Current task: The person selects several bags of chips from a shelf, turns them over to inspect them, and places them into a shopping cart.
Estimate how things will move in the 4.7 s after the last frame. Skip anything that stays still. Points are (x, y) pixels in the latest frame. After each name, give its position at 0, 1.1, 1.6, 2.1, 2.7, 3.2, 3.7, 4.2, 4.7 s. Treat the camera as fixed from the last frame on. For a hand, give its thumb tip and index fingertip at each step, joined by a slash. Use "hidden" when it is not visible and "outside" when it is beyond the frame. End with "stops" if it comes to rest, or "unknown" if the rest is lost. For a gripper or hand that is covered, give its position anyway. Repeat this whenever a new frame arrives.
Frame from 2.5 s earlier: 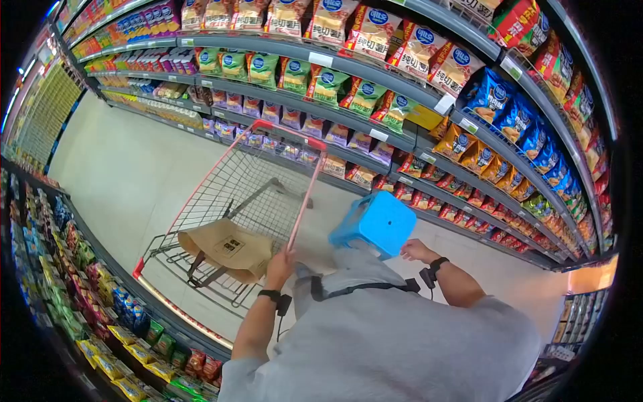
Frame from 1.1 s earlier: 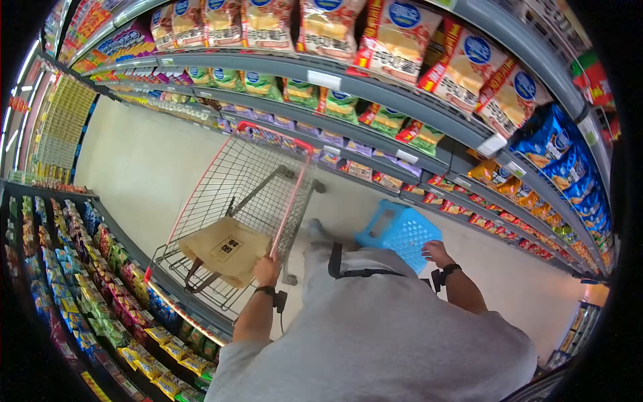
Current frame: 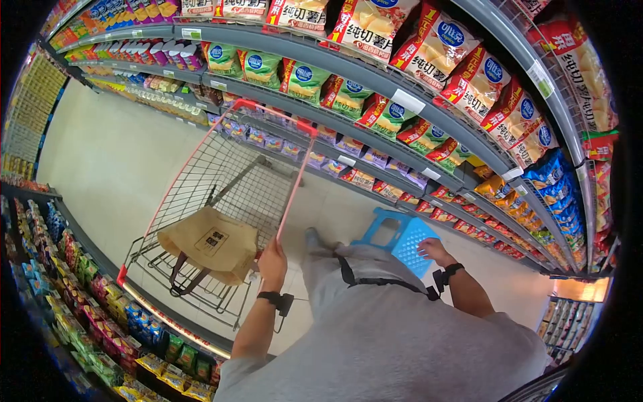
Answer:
wire shopping cart with red trim: (221, 216) (218, 201) stops
red and cream chip bag: (535, 144) (535, 144) (533, 150) (542, 156) (516, 173) (321, 168) (289, 179) (271, 139) (289, 162)
left hand: (278, 243)/(276, 238) (388, 168)/(385, 162) (468, 177)/(470, 175) (436, 179)/(440, 176) (434, 175)/(436, 147) (317, 182)/(294, 157) (279, 183)/(264, 169) (290, 170)/(255, 147) (275, 168)/(271, 158)
right hand: (420, 246)/(418, 246) (522, 174)/(526, 171) (539, 147)/(543, 145) (534, 161)/(542, 164) (509, 185)/(519, 171) (346, 171)/(338, 133) (305, 177)/(294, 161) (305, 185)/(295, 144) (305, 162)/(299, 141)

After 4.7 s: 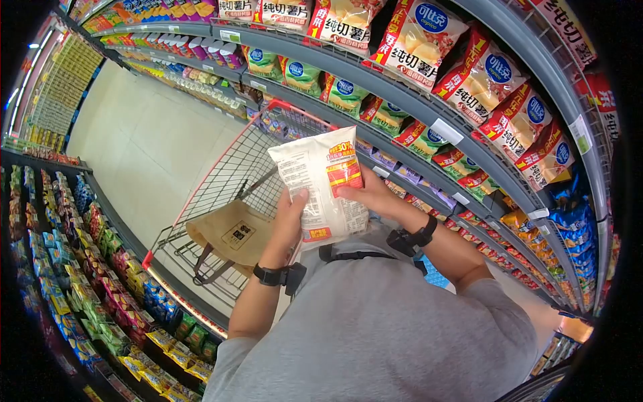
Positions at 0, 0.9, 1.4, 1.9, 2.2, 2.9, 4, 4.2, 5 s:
red and cream chip bag: (321, 186) (333, 169) (291, 160) (282, 208) (280, 227) (278, 217) hidden hidden (268, 221)
red and cream chip bag: (547, 159) (547, 159) (547, 159) (547, 159) (547, 159) (547, 159) (552, 175) (548, 196) (424, 181)
left hand: (308, 192)/(305, 179) (307, 206)/(303, 185) (292, 192)/(281, 177) (266, 216)/(274, 215) (267, 225)/(268, 224) (284, 222)/(276, 217) (551, 186)/(554, 153) (542, 207)/(553, 172) (416, 191)/(403, 162)
right hand: (337, 191)/(334, 165) (345, 166)/(334, 166) (299, 190)/(304, 159) (290, 211)/(293, 194) (306, 214)/(307, 211) (417, 212)/(413, 211) (550, 189)/(562, 178) (542, 210)/(559, 195) (447, 203)/(436, 168)

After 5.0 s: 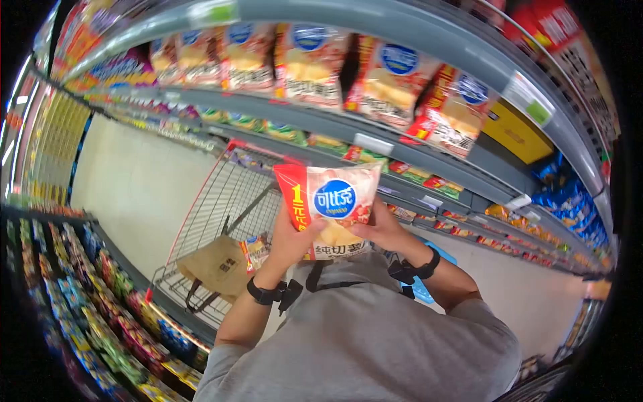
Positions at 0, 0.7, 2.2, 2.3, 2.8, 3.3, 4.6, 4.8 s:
red and cream chip bag: (332, 208) (253, 237) (263, 210) (266, 206) (266, 204) (230, 223) (253, 241) (249, 238)
left hand: (322, 220)/(307, 193) (235, 251)/(232, 241) (228, 241)/(230, 229) (228, 243)/(231, 230) (229, 249)/(227, 231) (219, 231)/(216, 226) (263, 240)/(262, 235) (311, 203)/(312, 186)
right hand: (350, 229)/(348, 190) (244, 242)/(244, 234) (245, 203)/(244, 204) (250, 198)/(249, 201) (249, 196)/(248, 202) (218, 237)/(221, 221) (357, 216)/(354, 213) (420, 189)/(423, 179)

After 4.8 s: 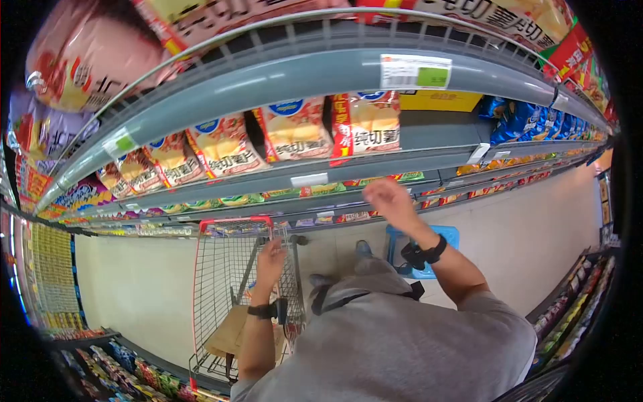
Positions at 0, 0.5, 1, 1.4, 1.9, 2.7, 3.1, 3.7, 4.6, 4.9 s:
red and cream chip bag: (368, 125) (378, 126) (432, 159) (365, 206) (213, 321) (190, 323) (199, 298) (181, 306) (179, 331) (211, 334)
left hand: (284, 253)/(279, 238) (371, 163)/(346, 125) (412, 182)/(385, 141) (356, 245)/(331, 207) (228, 312)/(220, 304) (220, 308)/(214, 299) (233, 298)/(230, 286) (224, 306)/(221, 289) (221, 314)/(218, 308) (241, 320)/(244, 315)
right hand: (370, 199)/(368, 188) (386, 130)/(394, 97) (429, 188)/(438, 140) (376, 231)/(363, 186) (248, 311)/(240, 291) (230, 300)/(221, 279) (237, 271)/(238, 267) (229, 264)/(230, 268) (227, 295)/(224, 280) (251, 307)/(256, 297)

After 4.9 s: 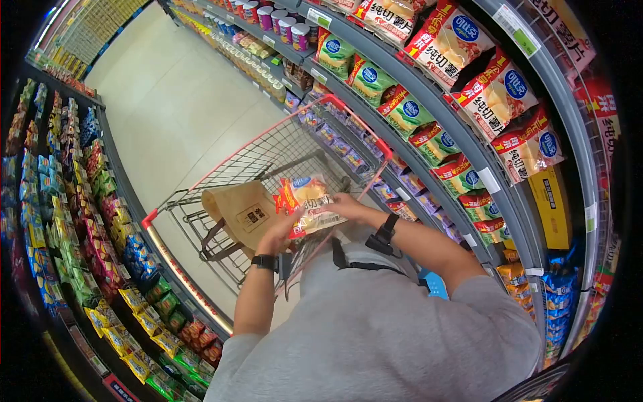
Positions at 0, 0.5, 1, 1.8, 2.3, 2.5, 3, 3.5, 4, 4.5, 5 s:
red and cream chip bag: (311, 207) (306, 212) (291, 202) stops
red and cream chip bag: (528, 148) (528, 148) (528, 148) (529, 200) (507, 217) (448, 204) (340, 188) (293, 191) (330, 186) (336, 178) (296, 184)
left hand: (301, 209)/(296, 206) (292, 214)/(287, 206) (405, 174)/(407, 162) (517, 208)/(534, 169) (488, 225)/(501, 193) (429, 218)/(421, 188) (314, 208)/(299, 187) (295, 194)/(287, 181) (313, 198)/(308, 186) (310, 203)/(309, 186) (300, 182)/(295, 177)
right hand: (323, 207)/(326, 202) (363, 208)/(359, 207) (494, 203)/(499, 193) (518, 214)/(541, 193) (494, 239)/(504, 197) (454, 236)/(451, 183) (344, 198)/(346, 180) (322, 213)/(324, 169) (341, 181)/(336, 177) (352, 168)/(340, 171) (311, 203)/(311, 175)

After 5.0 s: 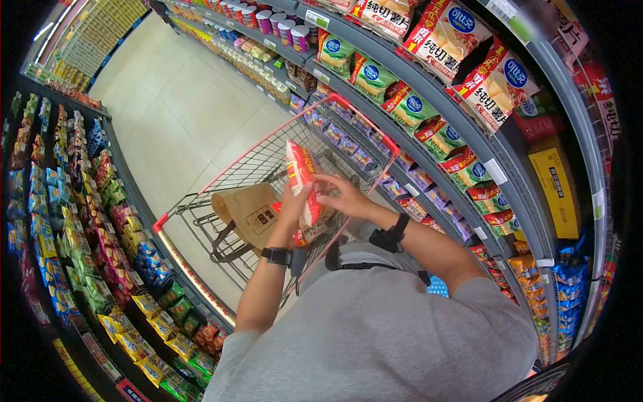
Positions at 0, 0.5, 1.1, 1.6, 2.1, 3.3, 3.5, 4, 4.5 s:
red and cream chip bag: (303, 184) (323, 207) (302, 213) (313, 205) (323, 220) stops
red and cream chip bag: (497, 85) (497, 85) (497, 85) (500, 84) (441, 143) (328, 167) (336, 175) (330, 182) (323, 173)
left hand: (307, 182)/(303, 177) (310, 202)/(312, 202) (303, 203)/(294, 197) (306, 211)/(306, 204) (336, 189)/(332, 162) (322, 174)/(318, 162) (321, 172)/(325, 167) (313, 173)/(324, 174) (315, 188)/(307, 178)
right hand: (320, 202)/(318, 174) (328, 207)/(328, 193) (471, 128)/(485, 119) (500, 88)/(508, 90) (430, 171)/(454, 140) (356, 166)/(364, 139) (354, 172)/(344, 165) (345, 174)/(335, 174) (325, 189)/(334, 167)

